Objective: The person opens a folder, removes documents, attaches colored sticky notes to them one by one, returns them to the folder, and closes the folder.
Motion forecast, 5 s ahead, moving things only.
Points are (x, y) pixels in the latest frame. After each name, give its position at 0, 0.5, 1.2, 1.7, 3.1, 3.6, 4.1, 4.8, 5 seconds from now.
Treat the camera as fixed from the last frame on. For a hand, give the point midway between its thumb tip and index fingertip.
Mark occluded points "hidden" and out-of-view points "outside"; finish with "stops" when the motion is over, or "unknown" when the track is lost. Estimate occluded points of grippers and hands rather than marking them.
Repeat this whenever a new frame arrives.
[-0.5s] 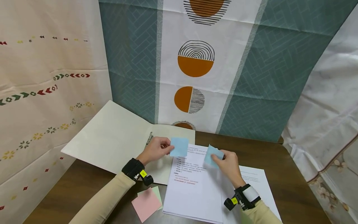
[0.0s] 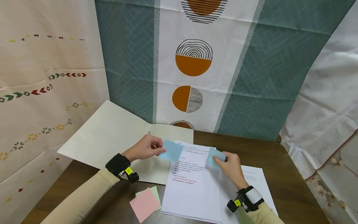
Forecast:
blue sticky note: (215, 158) (217, 160) (216, 161) (217, 162) (218, 154) (214, 156) (201, 161) (194, 163) (192, 166)
blue sticky note: (171, 151) (155, 177) (146, 203) stops
left hand: (162, 152) (147, 174) (139, 197) (139, 195) (159, 161) (168, 156) (189, 159) (187, 156) (186, 157)
right hand: (217, 161) (218, 163) (217, 164) (216, 164) (218, 159) (216, 159) (204, 162) (193, 169) (197, 165)

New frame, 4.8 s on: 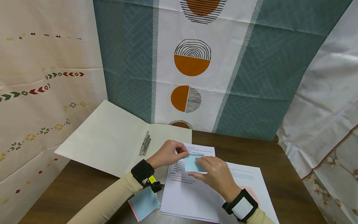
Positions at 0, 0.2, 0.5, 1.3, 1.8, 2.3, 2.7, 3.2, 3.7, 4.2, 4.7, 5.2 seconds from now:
blue sticky note: (194, 163) (191, 165) (189, 170) (194, 167) (195, 168) (194, 170) (193, 170) (194, 169) (190, 170) (192, 170) stops
left hand: (187, 156) (185, 156) (182, 159) (185, 159) (187, 160) (186, 162) (185, 163) (184, 160) (183, 161) (185, 163) (191, 170) (175, 167)
right hand: (192, 168) (197, 164) (204, 158) (201, 161) (202, 162) (199, 164) (199, 164) (199, 162) (189, 171) (196, 173) stops

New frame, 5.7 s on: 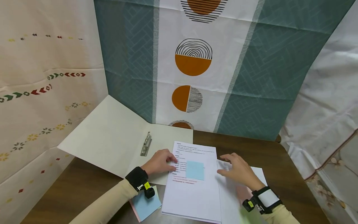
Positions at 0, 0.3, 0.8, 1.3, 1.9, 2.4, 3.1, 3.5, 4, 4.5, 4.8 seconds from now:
paper sheet with pink and green notes: (242, 196) (242, 196) (242, 196) (243, 200) (242, 199) (244, 196) (239, 187) (220, 181) (197, 174) (193, 179) (194, 179)
left hand: (175, 167) (175, 167) (175, 167) (175, 167) (175, 167) (174, 168) (170, 161) (165, 159) (165, 161) (167, 161) (169, 165)
right hand: (218, 165) (241, 168) (260, 178) (258, 186) (256, 184) (263, 178) (260, 172) (239, 165) (217, 157) (214, 162) (214, 163)

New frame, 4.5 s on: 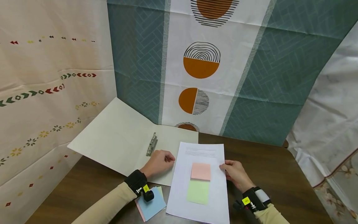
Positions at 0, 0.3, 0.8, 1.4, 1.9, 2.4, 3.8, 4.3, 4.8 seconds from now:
paper sheet with pink and green notes: (199, 180) (200, 181) (199, 182) (199, 182) (199, 182) (200, 181) (214, 165) stops
stack of printed documents: (199, 182) (199, 182) (199, 182) (199, 182) (199, 182) (200, 182) (214, 167) stops
left hand: (172, 162) (175, 166) (176, 167) (176, 167) (174, 168) (175, 168) (175, 168) (173, 163) (156, 151)
right hand: (219, 164) (219, 166) (226, 163) (234, 170) (223, 170) (218, 170) (229, 160) stops

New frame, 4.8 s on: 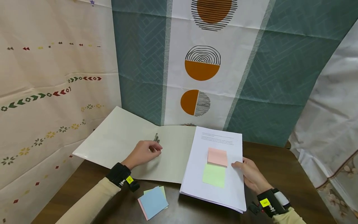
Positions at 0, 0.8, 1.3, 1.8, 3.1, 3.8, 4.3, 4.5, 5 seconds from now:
paper sheet with pink and green notes: (216, 166) (218, 165) (220, 166) (222, 168) (210, 165) (207, 165) stops
stack of printed documents: (216, 167) (218, 167) (220, 167) (222, 170) (210, 166) (207, 167) stops
cream folder with metal clip: (141, 143) (143, 146) (150, 147) (171, 155) stops
left hand: (159, 151) (141, 156) (149, 159) (170, 167) (173, 170) stops
right hand: (230, 160) (232, 159) (235, 160) (237, 162) (223, 161) (224, 159) (229, 149) (225, 140) (220, 139)

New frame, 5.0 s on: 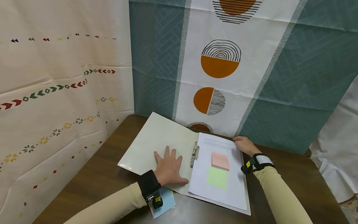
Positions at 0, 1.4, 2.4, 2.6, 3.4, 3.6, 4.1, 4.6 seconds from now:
right hand: (234, 140) (216, 197) (217, 197) (216, 198) (216, 199) (214, 195) (209, 148) (198, 138)

